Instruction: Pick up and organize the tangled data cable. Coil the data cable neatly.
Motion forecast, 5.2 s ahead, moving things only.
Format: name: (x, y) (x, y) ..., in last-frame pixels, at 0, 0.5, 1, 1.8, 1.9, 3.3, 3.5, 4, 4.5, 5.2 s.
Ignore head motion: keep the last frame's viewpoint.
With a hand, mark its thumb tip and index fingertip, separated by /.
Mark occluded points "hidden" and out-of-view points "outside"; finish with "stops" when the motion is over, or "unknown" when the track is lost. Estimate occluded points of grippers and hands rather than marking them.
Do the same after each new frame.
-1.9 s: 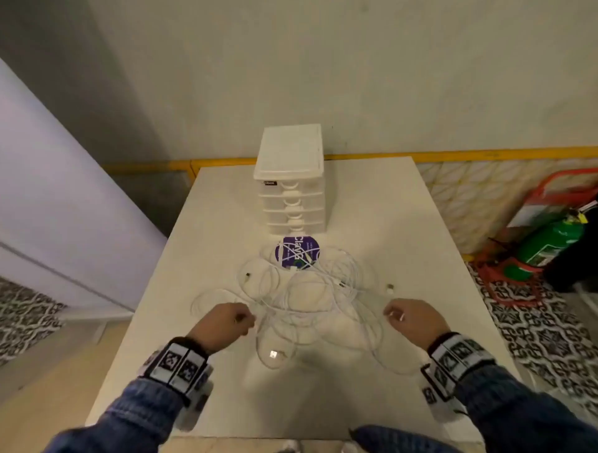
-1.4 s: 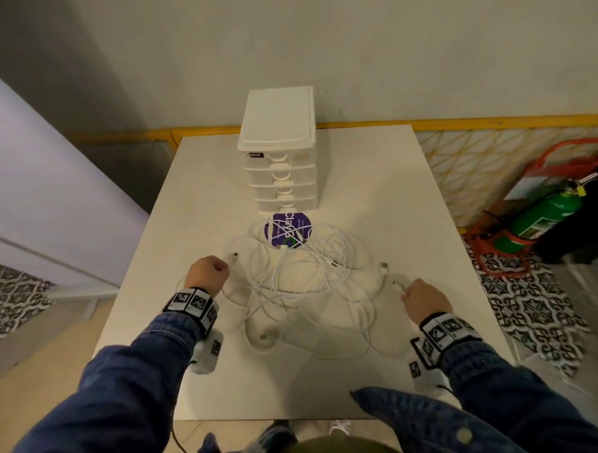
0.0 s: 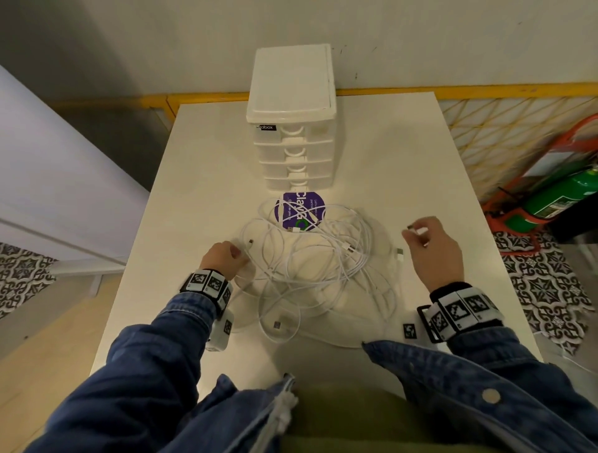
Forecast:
bunch of white data cables: (313, 262) (309, 261) (318, 252) (316, 246) (316, 246) (343, 233) (364, 249) (403, 297) (363, 289) (303, 251)
left hand: (246, 256)/(237, 256) (217, 249)/(211, 245) (279, 190)/(279, 193) (302, 199)/(301, 201) (298, 202)/(303, 200) (336, 117)/(334, 138) (349, 135)/(348, 177) (356, 158)/(377, 160) (353, 155)/(357, 159) (268, 101)/(285, 129)
right hand: (407, 230)/(414, 229) (370, 249)/(370, 250) (380, 222)/(381, 234) (353, 212)/(355, 211) (354, 213)/(357, 213) (389, 126)/(380, 135) (378, 159)/(375, 135) (399, 169)/(377, 159) (351, 184)/(338, 160) (309, 174)/(293, 190)

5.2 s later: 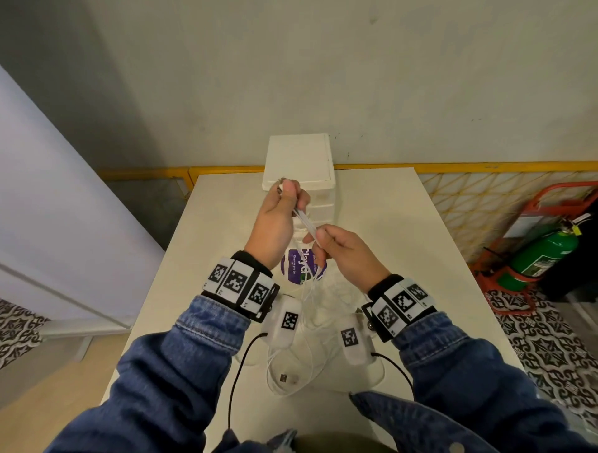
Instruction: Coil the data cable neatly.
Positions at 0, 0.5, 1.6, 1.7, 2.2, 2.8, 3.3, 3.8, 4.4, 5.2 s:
bunch of white data cables: (318, 285) (319, 299) (337, 273) (337, 272) (331, 244) (298, 262) (333, 247) (315, 238) (300, 244) (322, 211)
left hand: (289, 177)/(300, 196) (304, 200)/(311, 204) (282, 142)/(284, 176) (290, 149)/(290, 181) (280, 153)/(292, 178) (269, 164)/(280, 176) (320, 202)/(327, 238) (264, 146)/(279, 161) (283, 180)/(284, 196) (302, 173)/(306, 201)
right hand: (317, 229)/(304, 242) (315, 225)/(312, 238) (339, 238)/(369, 189) (334, 219)/(365, 166) (329, 232)/(328, 245) (293, 287)/(298, 285) (317, 219)/(329, 201) (314, 251)/(316, 268) (310, 249)/(296, 247) (321, 224)/(325, 227)

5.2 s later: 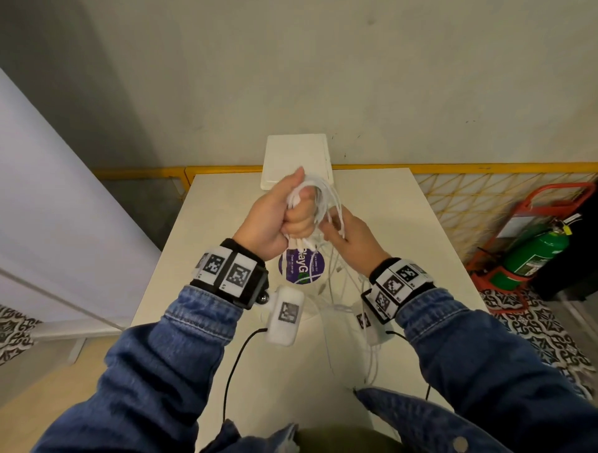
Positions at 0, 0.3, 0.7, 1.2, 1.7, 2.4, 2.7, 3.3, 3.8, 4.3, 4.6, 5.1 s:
bunch of white data cables: (322, 210) (306, 191) (322, 207) (296, 186) (278, 220) (321, 257) (319, 257) (312, 256) (313, 260) (309, 238) (303, 253) (289, 248)
left hand: (303, 171)/(307, 199) (262, 126)/(273, 154) (286, 144)/(290, 175) (249, 126)/(272, 153) (274, 146)/(282, 168) (306, 217)/(287, 222) (304, 197)/(284, 215) (255, 176)/(250, 200) (284, 189)/(277, 209) (254, 167)/(248, 195) (277, 184)/(264, 207) (281, 220)/(263, 242)
right hand: (321, 223)/(324, 226) (332, 257)/(327, 252) (331, 257)/(353, 211) (316, 232)/(309, 232) (297, 244)/(288, 240) (327, 245)/(323, 241) (342, 235)/(337, 223) (349, 253)/(345, 253) (356, 244)/(349, 238) (350, 304)/(356, 276) (364, 250)/(364, 228) (290, 237)/(293, 234)

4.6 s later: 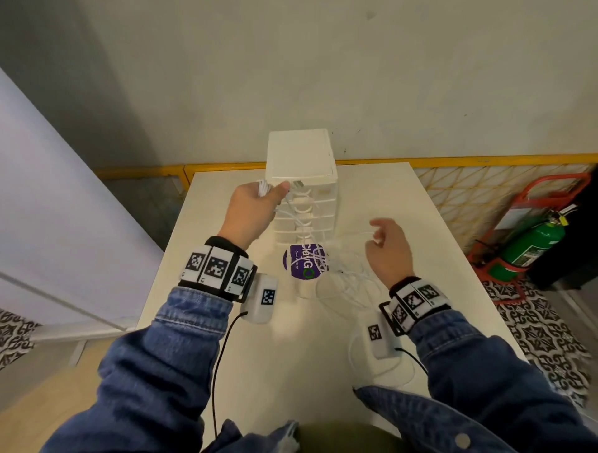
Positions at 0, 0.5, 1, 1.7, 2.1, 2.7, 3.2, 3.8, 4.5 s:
bunch of white data cables: (313, 248) (298, 243) (292, 241) (282, 202) (259, 185) (319, 247) (292, 208) (305, 205) (336, 236)
left hand: (286, 180)/(274, 203) (290, 216)/(272, 238) (298, 214)/(289, 245) (239, 152)/(267, 168) (273, 169)/(285, 192) (345, 227)/(327, 256) (291, 188)/(289, 199) (298, 182)/(297, 198) (359, 226)/(342, 247)
right hand: (371, 244)/(370, 222) (299, 233)/(301, 230) (307, 226)/(296, 222) (311, 245)/(305, 244) (300, 247)/(289, 240) (324, 247)/(330, 222) (358, 261)/(366, 266) (381, 240)/(380, 226) (357, 200)/(350, 193)

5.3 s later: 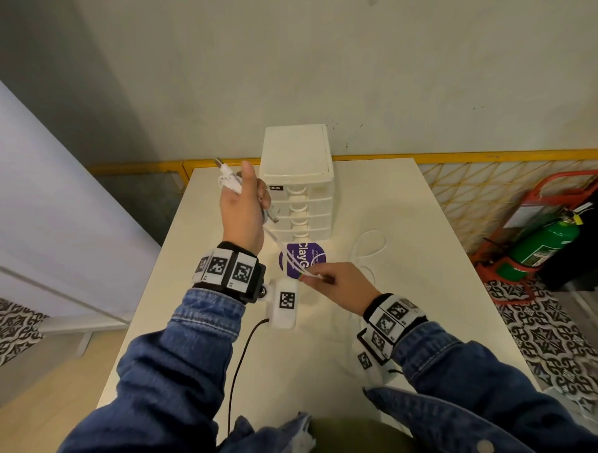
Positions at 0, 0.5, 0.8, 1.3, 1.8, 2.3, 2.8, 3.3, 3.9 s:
bunch of white data cables: (262, 210) (315, 247) (321, 243) (325, 242) (324, 216) (320, 216) (296, 209) (278, 200) (305, 222)
left hand: (247, 163)/(255, 186) (323, 211)/(321, 260) (339, 256)/(321, 259) (344, 253)/(331, 264) (334, 191)/(341, 223) (340, 200)/(338, 229) (283, 159)/(309, 186) (302, 192)/(301, 208) (321, 228)/(311, 240)
right hand: (303, 276)/(301, 280) (316, 236)/(324, 224) (327, 236)/(321, 226) (335, 224)/(326, 226) (343, 254)/(339, 257) (357, 245)/(346, 238) (332, 263)/(328, 264) (318, 272)/(294, 263) (370, 237)/(366, 230)

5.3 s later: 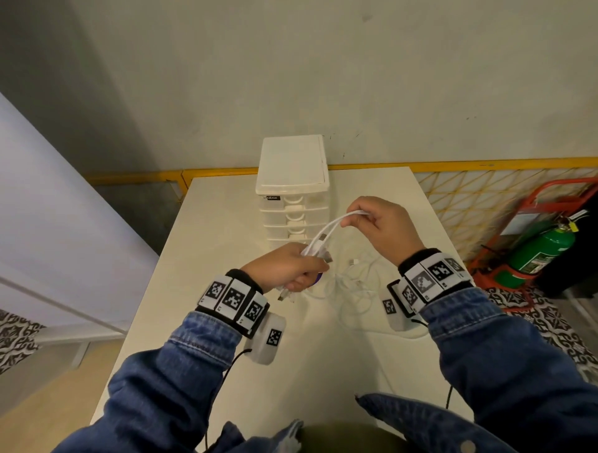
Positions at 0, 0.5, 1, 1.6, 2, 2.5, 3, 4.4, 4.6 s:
bunch of white data cables: (318, 248) (318, 227) (297, 197) (282, 201) (254, 191) (327, 235) (330, 241) (245, 169) (271, 202)
left hand: (324, 269)/(311, 273) (337, 224)/(328, 247) (266, 153)/(299, 177) (253, 154)/(283, 173) (272, 180)/(273, 192) (328, 210)/(330, 252) (352, 239)/(340, 265) (274, 157)/(272, 178) (310, 210)/(290, 223)
right hand: (341, 216)/(348, 222) (346, 223)/(336, 218) (341, 253)/(333, 251) (310, 280)/(298, 273) (307, 277)/(298, 273) (321, 239)/(344, 226) (340, 232)/(336, 213) (316, 268)/(310, 269) (319, 248)/(308, 244)

